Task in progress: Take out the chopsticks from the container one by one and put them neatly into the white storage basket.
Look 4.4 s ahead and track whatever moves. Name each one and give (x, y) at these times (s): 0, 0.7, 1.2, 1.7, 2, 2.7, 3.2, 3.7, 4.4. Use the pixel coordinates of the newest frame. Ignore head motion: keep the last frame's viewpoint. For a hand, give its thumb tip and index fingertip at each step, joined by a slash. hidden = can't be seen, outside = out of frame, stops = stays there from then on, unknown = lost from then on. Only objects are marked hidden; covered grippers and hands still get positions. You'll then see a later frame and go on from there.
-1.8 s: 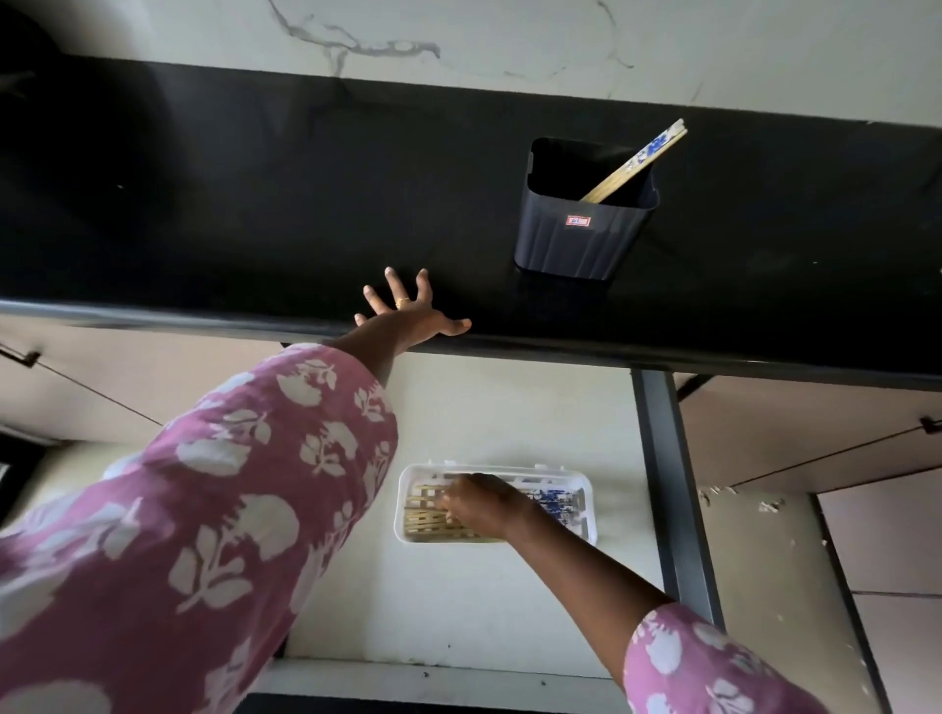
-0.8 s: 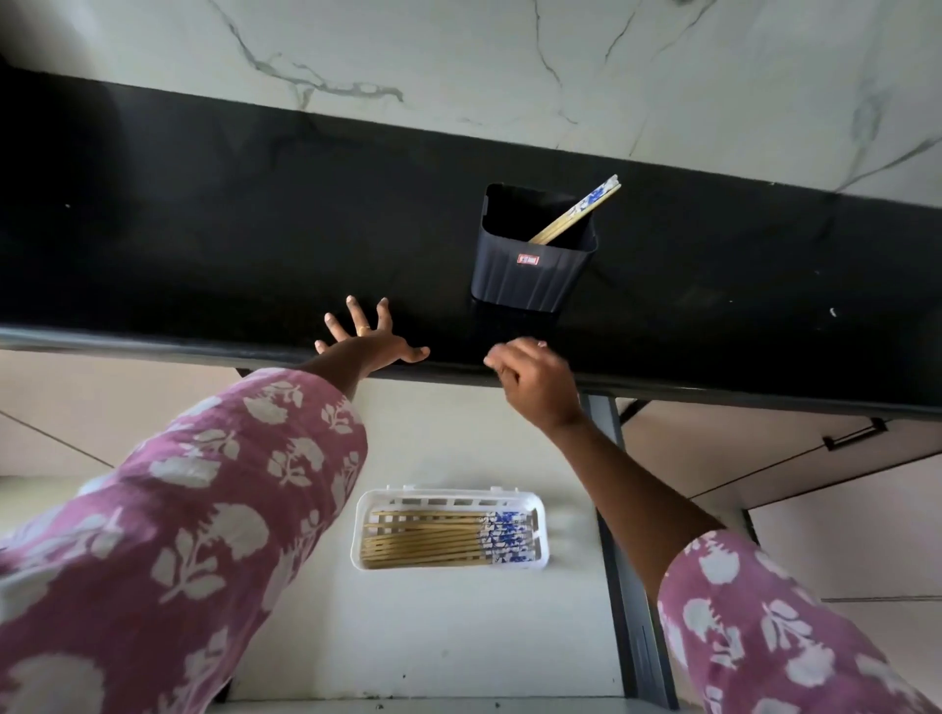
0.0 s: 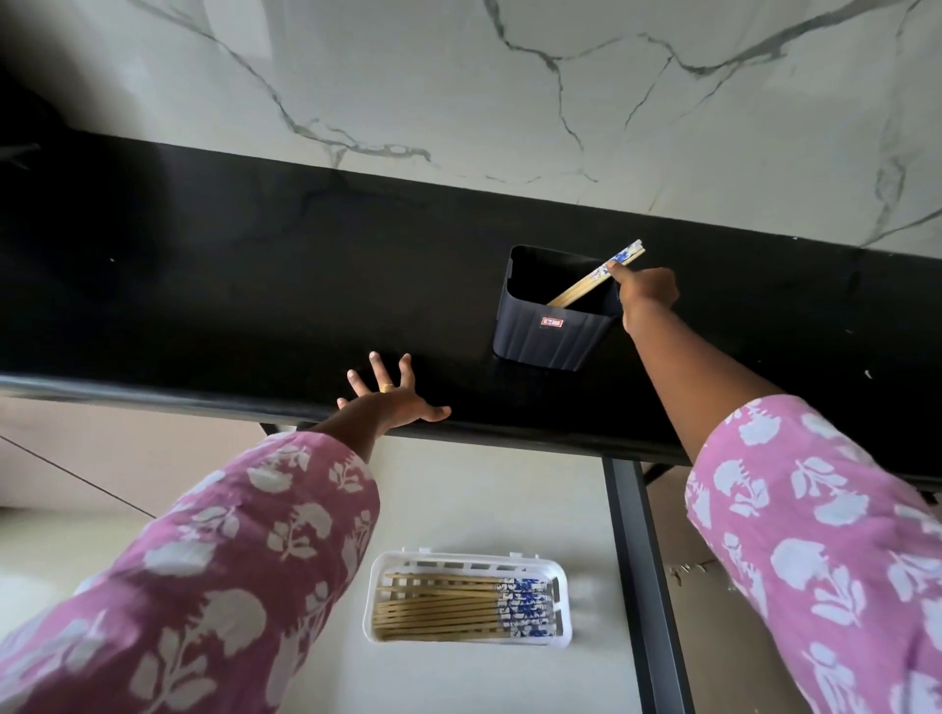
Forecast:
wooden chopstick with blue-patterned end: (596, 278) (610, 273) (645, 227) (567, 350) (486, 518) (464, 601) hidden hidden hidden
right hand: (608, 259)/(625, 277) (620, 254)/(621, 260) (693, 182)/(692, 180) (584, 297)/(588, 299) (455, 483)/(458, 477) (436, 597)/(424, 601) (448, 558)/(437, 570) (583, 334)/(575, 340) (627, 245)/(642, 250)

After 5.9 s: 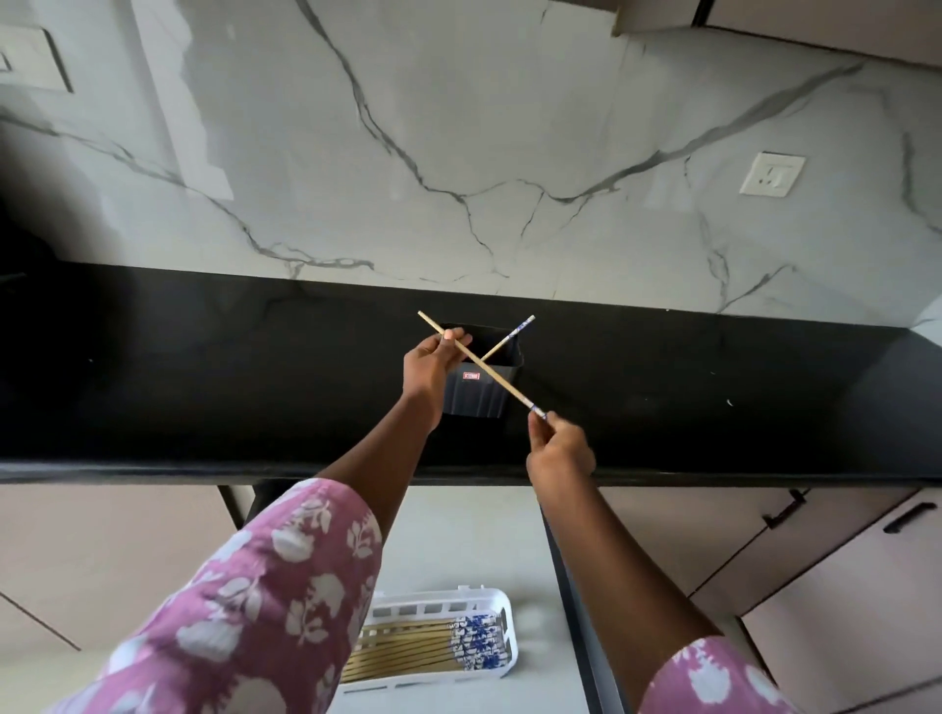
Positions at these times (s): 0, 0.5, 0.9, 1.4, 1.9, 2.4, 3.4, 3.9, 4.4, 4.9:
wooden chopstick with blue-patterned end: (483, 365) (464, 426) (442, 460) (417, 594) (419, 625) hidden hidden hidden hidden hidden
wooden chopstick with blue-patterned end: (508, 339) (508, 339) (508, 339) (508, 339) (508, 339) (508, 339) (498, 338) (505, 339) (506, 321) (494, 353)
left hand: (453, 341)/(468, 342) (450, 380)/(462, 388) (422, 400)/(435, 404) (369, 434)/(345, 421) (383, 450)/(348, 420) (384, 450)/(350, 422) (378, 446)/(344, 421) (384, 450)/(352, 423) (378, 450)/(347, 421) (426, 346)/(438, 365)
right hand: (560, 409)/(552, 410) (475, 442)/(486, 426) (441, 468)/(442, 457) (430, 597)/(416, 597) (400, 616)/(408, 642) (425, 613)/(412, 624) (516, 320)/(521, 313) (515, 319)/(525, 310) (532, 301)/(539, 286) (552, 349)/(576, 347)

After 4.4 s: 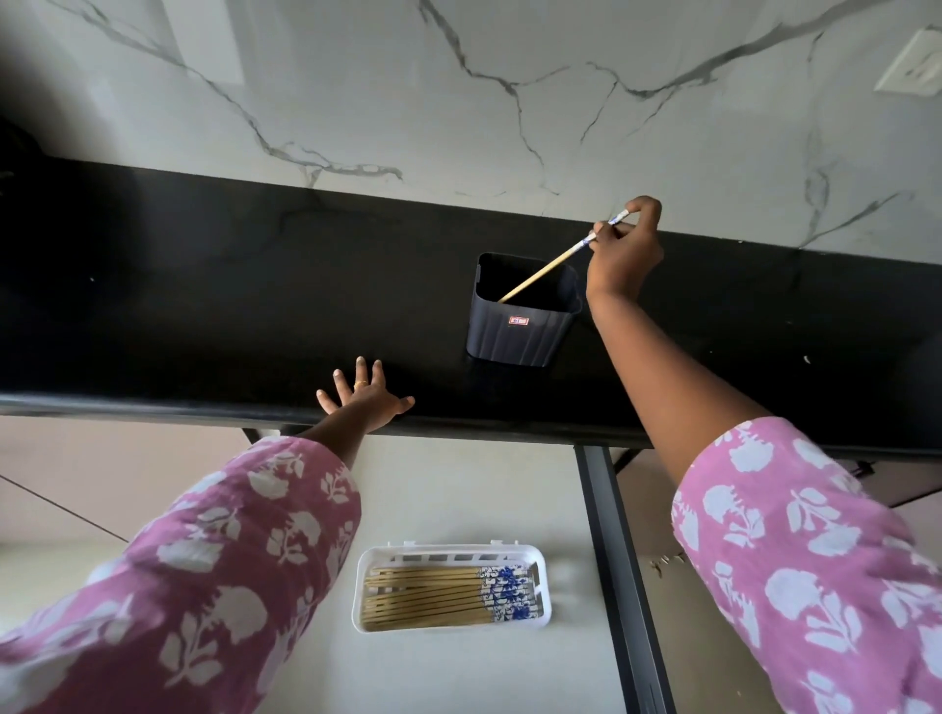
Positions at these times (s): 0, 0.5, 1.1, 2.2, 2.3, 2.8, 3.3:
wooden chopstick with blue-patterned end: (565, 256) (555, 301) (504, 392) (447, 590) (446, 590) (448, 585) hidden
left hand: (411, 398)/(376, 364) (474, 290)/(485, 311) (473, 351)/(475, 358) (417, 401)/(365, 370) stops
right hand: (606, 233)/(619, 215) (638, 304)/(674, 305) (548, 428)/(562, 415) (481, 592)/(461, 597) (478, 593)/(461, 597) (452, 582)/(461, 595) (484, 596)/(466, 591)

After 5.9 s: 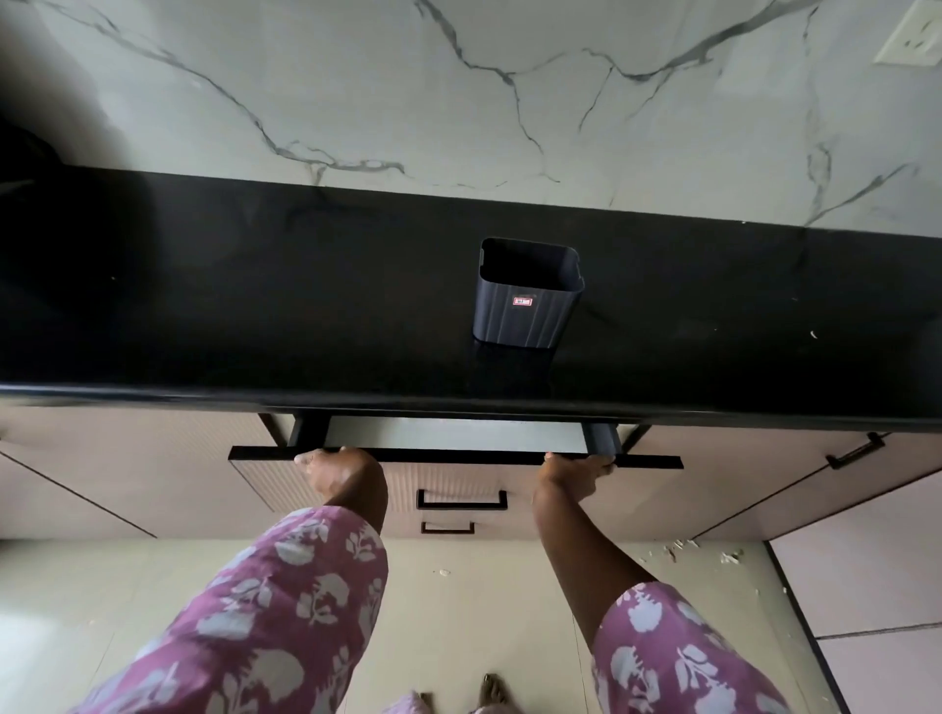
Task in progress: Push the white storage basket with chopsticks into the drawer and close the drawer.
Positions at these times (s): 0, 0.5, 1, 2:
dark ribbed plastic container: (525, 293) (525, 293) (525, 293) (477, 279)

